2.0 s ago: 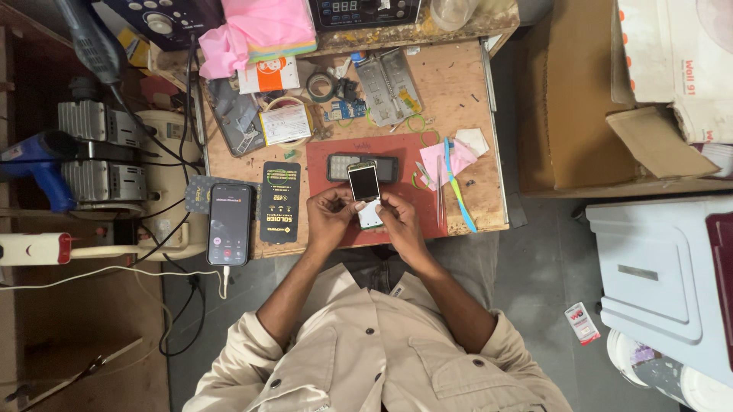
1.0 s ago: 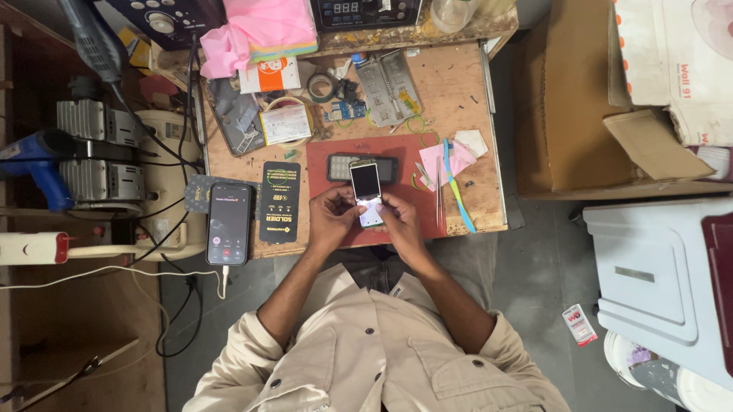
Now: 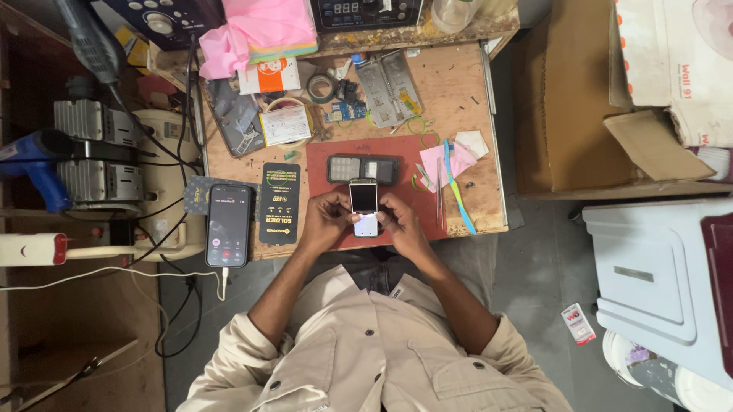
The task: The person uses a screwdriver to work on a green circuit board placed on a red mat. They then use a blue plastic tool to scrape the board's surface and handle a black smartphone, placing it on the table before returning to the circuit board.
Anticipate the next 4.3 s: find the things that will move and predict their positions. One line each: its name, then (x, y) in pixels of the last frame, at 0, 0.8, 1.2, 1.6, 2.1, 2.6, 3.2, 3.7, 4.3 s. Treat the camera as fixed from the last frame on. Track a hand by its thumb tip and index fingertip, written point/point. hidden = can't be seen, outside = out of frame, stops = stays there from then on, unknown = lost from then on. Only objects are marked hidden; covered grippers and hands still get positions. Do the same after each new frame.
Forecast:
silver flip phone: (364, 211) (279, 58) (275, 16) stops
left hand: (360, 216)/(354, 208) (275, 77)/(267, 74) (265, 25)/(252, 14) (267, 46)/(251, 32) (335, 333)/(341, 313) (378, 387)/(390, 376) outside/(389, 398) (409, 312)/(410, 293) (285, 194)/(277, 182)

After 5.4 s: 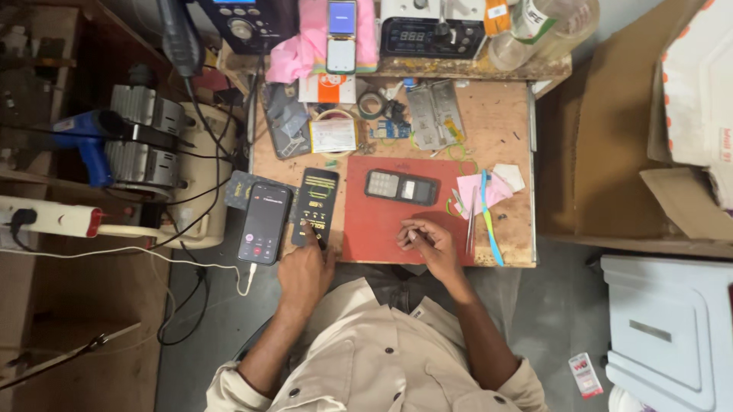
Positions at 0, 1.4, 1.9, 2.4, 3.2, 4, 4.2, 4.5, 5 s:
black phone front cover with keypad: (401, 187) (401, 187) (399, 192) (394, 218) stops
black phone back housing: (420, 190) (420, 190) (420, 190) (420, 190) (420, 190) (401, 195) stops
left hand: (332, 252)/(301, 222) (341, 243)/(314, 210) (382, 208)/(382, 167) (377, 234)/(382, 204) (381, 228)/(368, 194) (376, 222)/(367, 198) (373, 221)/(366, 193) (365, 212)/(365, 188) (369, 214)/(376, 193)
right hand: (411, 233)/(403, 224) (410, 235)/(405, 225) (415, 213)/(421, 188) (414, 239)/(416, 220) (412, 227)/(421, 203) (417, 225)/(421, 206) stops

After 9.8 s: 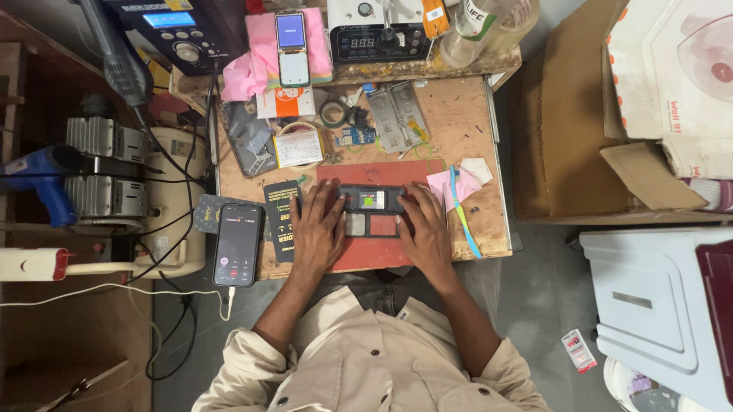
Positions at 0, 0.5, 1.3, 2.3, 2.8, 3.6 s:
left hand: (342, 217)/(343, 198) (343, 218)/(346, 197) (341, 216)/(339, 195) (347, 221)/(333, 182) (355, 229)/(338, 186) (355, 229)/(337, 187)
right hand: (399, 219)/(401, 199) (387, 224)/(385, 201) (400, 217)/(405, 190) (395, 219)/(403, 189) (379, 236)/(394, 190) (380, 235)/(392, 192)

